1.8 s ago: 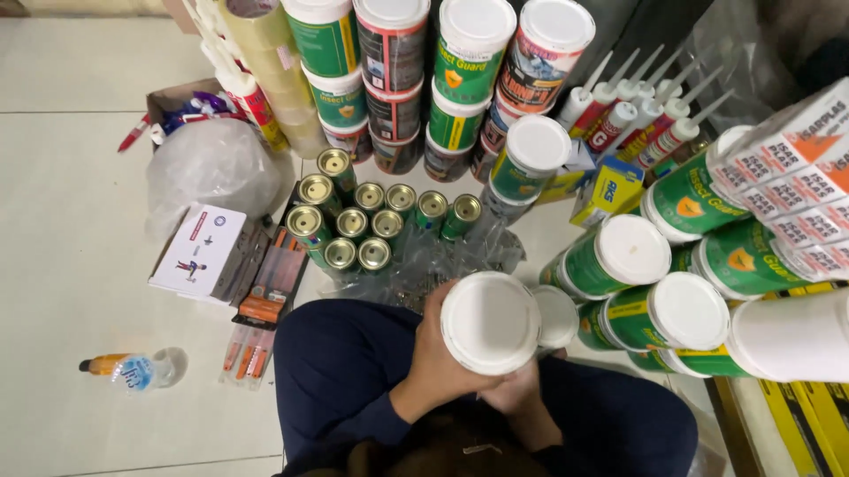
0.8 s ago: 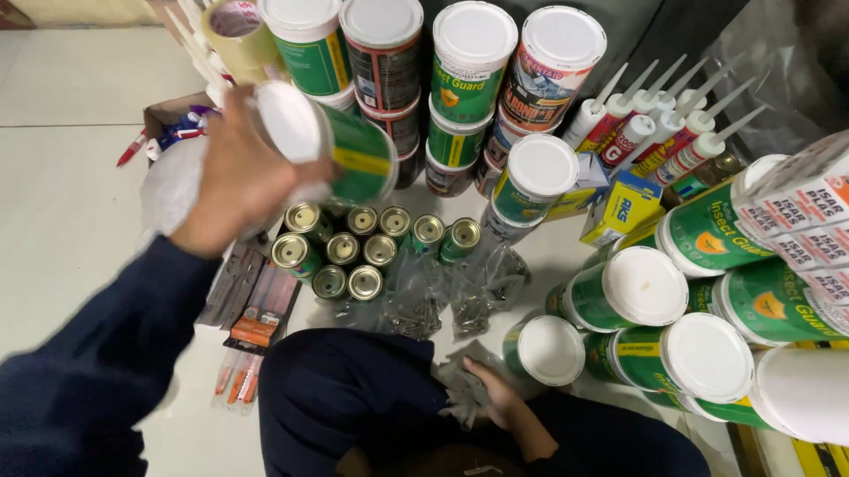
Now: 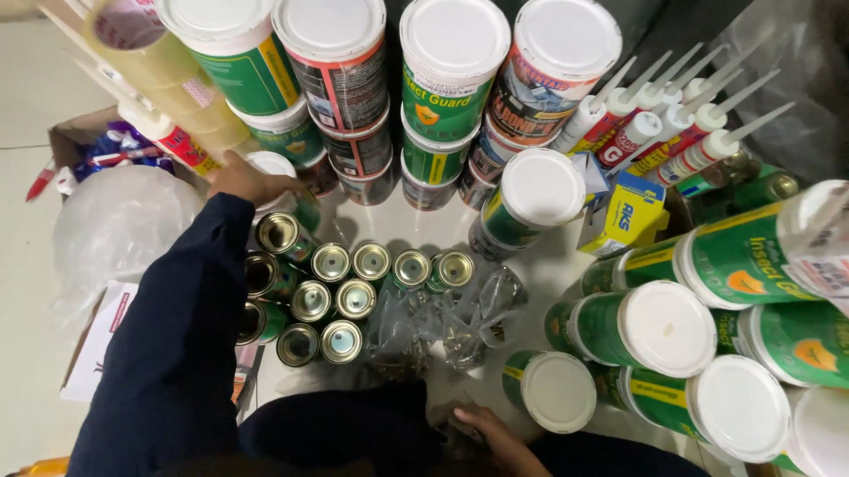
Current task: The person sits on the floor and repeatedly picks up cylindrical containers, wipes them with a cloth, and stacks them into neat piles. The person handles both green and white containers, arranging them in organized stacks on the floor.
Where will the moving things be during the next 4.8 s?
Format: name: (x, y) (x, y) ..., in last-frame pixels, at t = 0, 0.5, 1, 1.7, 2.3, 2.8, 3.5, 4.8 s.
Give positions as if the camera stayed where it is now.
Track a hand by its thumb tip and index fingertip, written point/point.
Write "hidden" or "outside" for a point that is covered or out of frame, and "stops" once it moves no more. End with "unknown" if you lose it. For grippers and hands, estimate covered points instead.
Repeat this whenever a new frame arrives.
green Insect Guard tub with white lid: (281, 186) (306, 197) (316, 196) (320, 200) (312, 202) (309, 210) stops
green Insect Guard tub with white lid: (533, 197) (533, 197) (533, 197) (533, 197) (533, 197) (533, 197) (528, 198) (263, 154)
grey wiping cloth: (451, 424) (451, 413) (453, 415) (453, 413) (456, 406) (456, 416) (463, 403) (463, 403)
left hand: (307, 187)/(228, 157) (334, 199)/(257, 160) (345, 207)/(283, 171) (344, 204)/(271, 166) (296, 172)/(262, 195) (451, 367)/(439, 345) (449, 348)/(435, 327) (452, 352)/(446, 335)
right hand: (456, 401)/(462, 407) (462, 399)/(458, 404) (465, 400)/(462, 407) (468, 402)/(465, 405) (469, 389)/(455, 387) (460, 412)/(460, 380) (493, 205)/(574, 159) (241, 197)/(269, 104)

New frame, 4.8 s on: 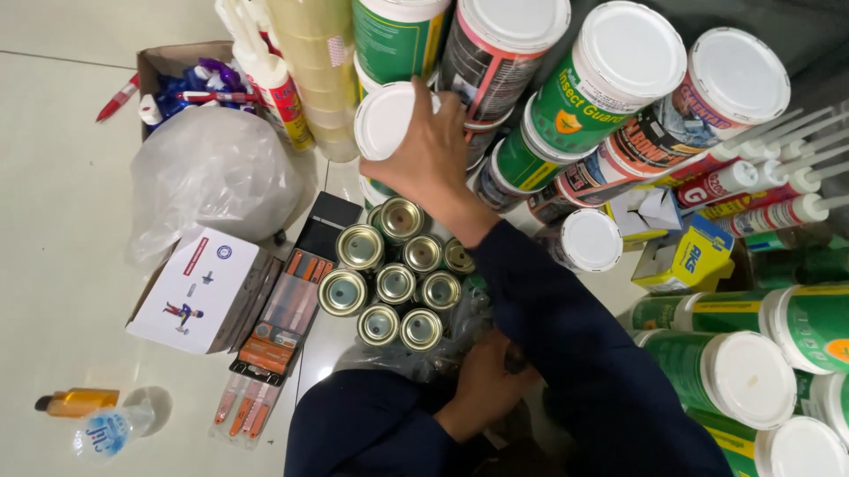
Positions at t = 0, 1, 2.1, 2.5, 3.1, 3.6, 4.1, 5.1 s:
green Insect Guard tub with white lid: (395, 130) (403, 165) stops
Cementaid Bond-It tub with white lid: (581, 241) (581, 241) (620, 223) (636, 193) (379, 93) (408, 92) stops
left hand: (540, 367)/(531, 348) (511, 371)/(514, 343) (544, 357)/(555, 340) (547, 366)/(556, 343) (535, 375)/(528, 356) (531, 369)/(541, 338) (540, 368)/(539, 340) (541, 476)/(530, 444)
right hand: (361, 169)/(416, 80) (433, 165)/(463, 144) (586, 232)/(672, 196) (604, 229)/(711, 128) (337, 87)/(399, 28) (359, 102)/(438, 30) (622, 362)/(671, 338) (578, 429)/(648, 395)

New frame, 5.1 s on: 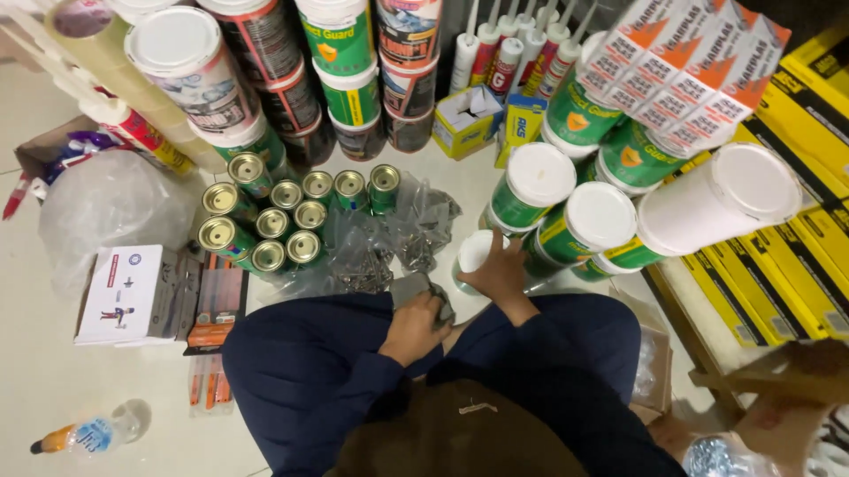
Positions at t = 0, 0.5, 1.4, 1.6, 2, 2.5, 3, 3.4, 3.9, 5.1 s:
green Insect Guard tub with white lid: (480, 261) (446, 194) (301, 144) (303, 146) (308, 155) (310, 153) (317, 163) stops
green Insect Guard tub with stained white lid: (532, 184) (532, 184) (532, 184) (532, 184) (532, 184) (532, 184) (532, 184) (543, 172) (522, 171) (315, 122)
left hand: (450, 325)/(438, 309) (446, 311)/(436, 300) (457, 300)/(440, 301) (460, 298)/(443, 301) (459, 301)/(448, 293) (451, 304)/(443, 298) (481, 256)/(467, 232) (560, 206)/(533, 133) (554, 198)/(503, 138) (347, 117)/(277, 89)
right hand: (454, 274)/(498, 229) (431, 224)/(466, 145) (282, 169)/(305, 110) (284, 170)/(310, 116) (289, 175)/(314, 128) (317, 143)/(334, 127) (561, 209)/(611, 187) (559, 220)/(632, 201) (555, 224)/(629, 218) (561, 217)/(628, 215)

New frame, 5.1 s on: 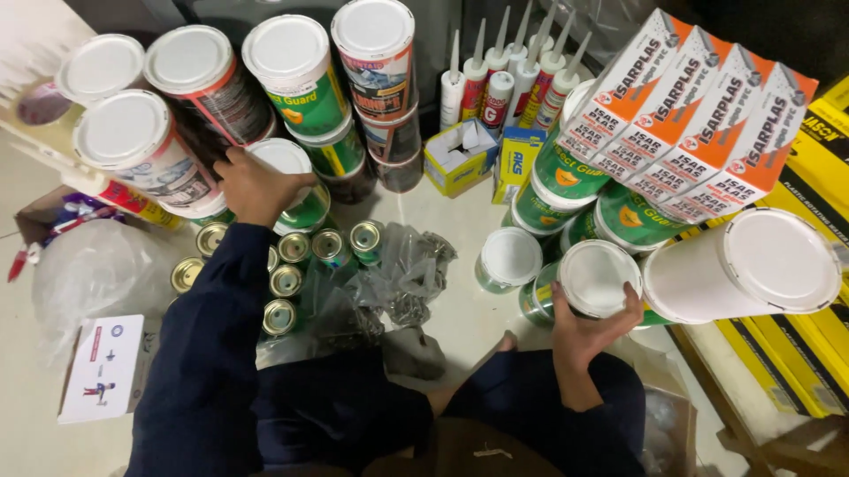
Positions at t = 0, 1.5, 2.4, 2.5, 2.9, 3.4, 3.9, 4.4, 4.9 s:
green Insect Guard tub with white lid: (592, 280) (582, 280) (379, 184) (367, 185) (364, 187) (361, 199) (360, 204) stops
left hand: (319, 179)/(242, 157) (309, 180)/(254, 165) (366, 302)/(356, 292) (364, 301)/(356, 292) (373, 285)/(349, 248) (387, 296)/(359, 246) (387, 302)/(359, 247) (388, 304)/(361, 247) (387, 307)/(367, 247)
right hand: (554, 282)/(630, 284) (548, 285)/(629, 267) (363, 204)/(395, 171) (353, 203)/(386, 172) (358, 207)/(385, 184) (365, 188)/(395, 176) (370, 192)/(390, 187) (392, 201)/(405, 192) (383, 190)/(387, 196)

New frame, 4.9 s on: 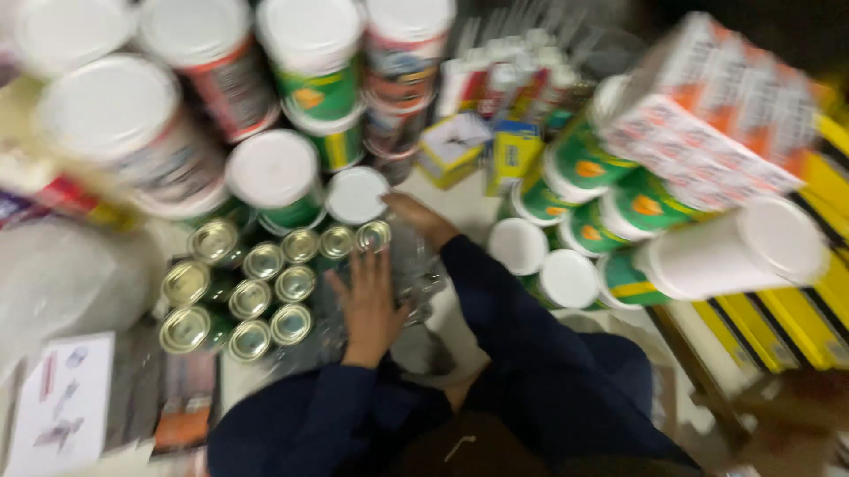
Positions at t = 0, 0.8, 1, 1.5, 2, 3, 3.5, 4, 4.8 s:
pack of orange and white Isarplas boxes: (716, 122) (716, 122) (716, 122) (698, 119) (561, 177) (131, 56) hidden hidden (64, 88)
plain white tub: (736, 249) (736, 249) (736, 249) (736, 249) (736, 249) (736, 249) (736, 249) (719, 244) (620, 298)
left hand: (405, 310)/(386, 249) (423, 322)/(396, 274) (417, 349)/(386, 314) (425, 359)/(402, 328) (477, 315)/(447, 264) outside/(74, 24) unknown
right hand: (385, 189)/(383, 195) (712, 226)/(641, 206) (776, 175)/(666, 183) (767, 142)/(703, 147) (645, 232)/(585, 203) (543, 297)/(524, 287) (710, 288)/(774, 286) (722, 258)/(823, 220) (622, 336)/(675, 246)

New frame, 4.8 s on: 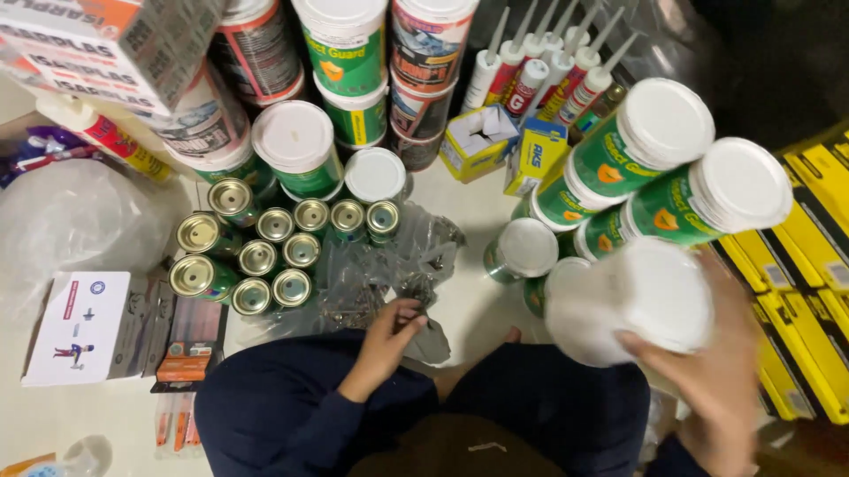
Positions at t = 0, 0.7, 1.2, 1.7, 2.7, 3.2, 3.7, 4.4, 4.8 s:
plain white tub: (630, 302) (437, 164) (430, 161) (433, 165) (439, 168) stops
green Insect Guard tub with white lid: (643, 136) (643, 136) (643, 136) (643, 136) (643, 136) (644, 121) (636, 114) (392, 123) (384, 130)
green Insect Guard tub with white lid: (716, 195) (716, 195) (716, 195) (716, 195) (700, 175) (701, 172) (704, 174) (699, 181) (700, 181)
grey wiping cloth: (426, 341) (409, 324) (413, 322) (430, 336) (417, 328) stops
left hand: (421, 319)/(420, 305) (445, 325)/(440, 321) (444, 328)/(439, 318) (443, 322)/(432, 314) (504, 287)/(492, 263) (672, 162)/(643, 53) (695, 141)/(614, 67) (430, 122)/(353, 89) (425, 142)/(349, 99)
right hand: (623, 338)/(697, 253) (419, 182)/(468, 143) (412, 183)/(459, 143) (422, 192)/(470, 145) (680, 180)/(776, 143) (675, 178)/(764, 143) (683, 181)/(772, 143) stops

